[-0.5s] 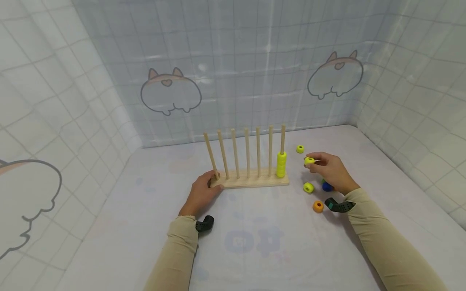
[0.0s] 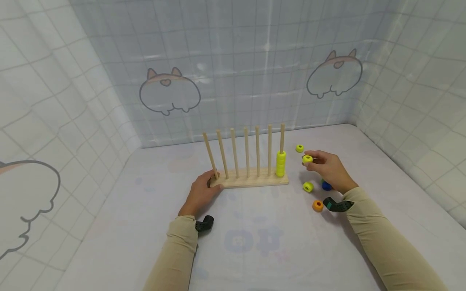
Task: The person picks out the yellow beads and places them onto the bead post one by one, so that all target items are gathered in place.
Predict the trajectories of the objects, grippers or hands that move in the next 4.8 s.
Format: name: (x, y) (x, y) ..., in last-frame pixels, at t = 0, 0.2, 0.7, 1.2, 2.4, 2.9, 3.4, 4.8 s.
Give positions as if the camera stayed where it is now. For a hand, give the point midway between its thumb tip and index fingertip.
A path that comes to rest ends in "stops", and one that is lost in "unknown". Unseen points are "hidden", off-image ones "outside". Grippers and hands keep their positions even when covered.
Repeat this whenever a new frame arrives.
yellow bead: (307, 159) (307, 159) (304, 158) (303, 158) (295, 150) (293, 147) (292, 142) (290, 129)
right hand: (299, 159) (299, 159) (297, 158) (295, 157) (287, 148) (286, 145) (285, 141) (283, 127)

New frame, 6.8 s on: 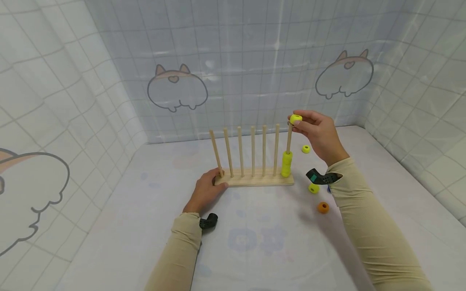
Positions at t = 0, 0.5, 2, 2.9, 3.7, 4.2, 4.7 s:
yellow bead: (296, 120) (293, 120) (291, 123) (288, 151) stops
right hand: (288, 117) (285, 118) (283, 120) (286, 123) (300, 150) (304, 164) (308, 173)

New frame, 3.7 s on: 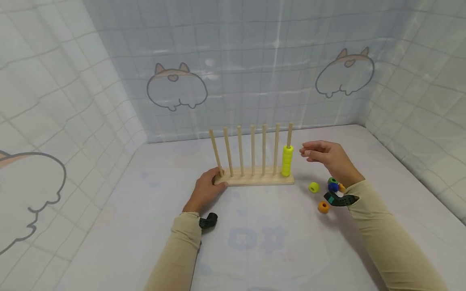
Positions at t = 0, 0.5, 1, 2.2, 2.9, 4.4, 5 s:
yellow bead: (314, 187) (314, 187) (314, 187) (313, 188) (314, 177) (315, 165) (316, 163)
right hand: (300, 149) (304, 163) (308, 172) (307, 187) (308, 175) (309, 163) (309, 162)

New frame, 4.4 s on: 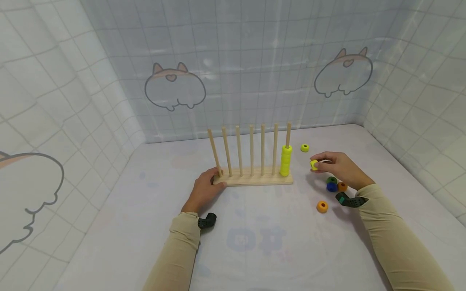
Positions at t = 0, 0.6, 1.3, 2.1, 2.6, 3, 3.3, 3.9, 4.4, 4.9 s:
yellow bead: (314, 165) (315, 163) (313, 160) (313, 159) (311, 156) (310, 153) (307, 152) (304, 147) (304, 144) (302, 139)
right hand: (308, 163) (307, 162) (306, 161) (305, 159) (304, 157) (302, 153) (299, 151) (296, 148) (297, 144) (295, 137)

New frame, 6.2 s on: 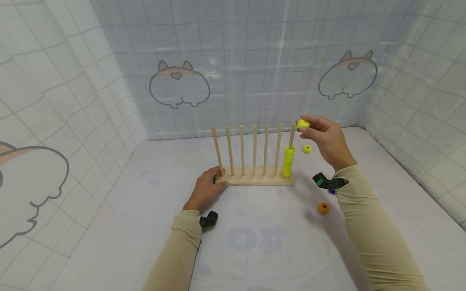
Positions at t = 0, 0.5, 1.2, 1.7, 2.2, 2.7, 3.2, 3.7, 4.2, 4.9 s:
yellow bead: (303, 124) (301, 122) (297, 119) (294, 120) (294, 122) (293, 124) (291, 145) stops
right hand: (296, 123) (294, 120) (289, 118) (287, 119) (287, 122) (287, 122) (288, 123) (293, 126) (299, 135) (306, 140)

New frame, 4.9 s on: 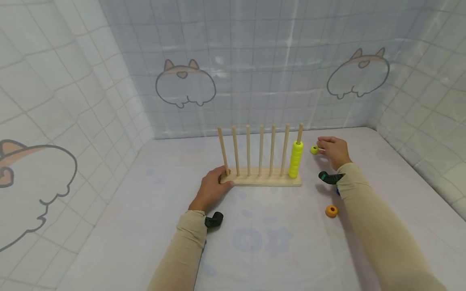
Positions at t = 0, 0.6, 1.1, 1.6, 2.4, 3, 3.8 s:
right hand: (314, 140) (312, 145) stops

